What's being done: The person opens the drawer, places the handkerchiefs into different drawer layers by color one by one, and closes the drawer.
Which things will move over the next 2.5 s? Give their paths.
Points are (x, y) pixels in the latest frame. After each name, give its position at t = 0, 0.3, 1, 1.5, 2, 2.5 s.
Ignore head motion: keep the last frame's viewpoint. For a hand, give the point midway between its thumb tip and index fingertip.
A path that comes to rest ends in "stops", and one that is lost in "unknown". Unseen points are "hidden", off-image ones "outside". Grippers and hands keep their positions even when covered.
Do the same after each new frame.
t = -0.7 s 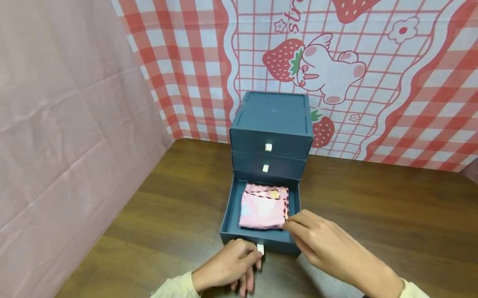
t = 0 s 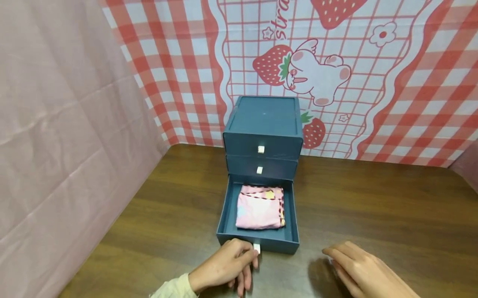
dark teal drawer with white pull tab: (258, 236) (258, 231) (260, 224) (260, 214) (259, 205) (259, 194)
folded pink handkerchief: (260, 208) (260, 208) (261, 199) (261, 192) (261, 187) (261, 182)
left hand: (262, 259) (263, 253) (265, 242) (263, 231) (263, 219) (262, 208)
right hand: (327, 262) (311, 264) (300, 244) (298, 232) (295, 221) (292, 210)

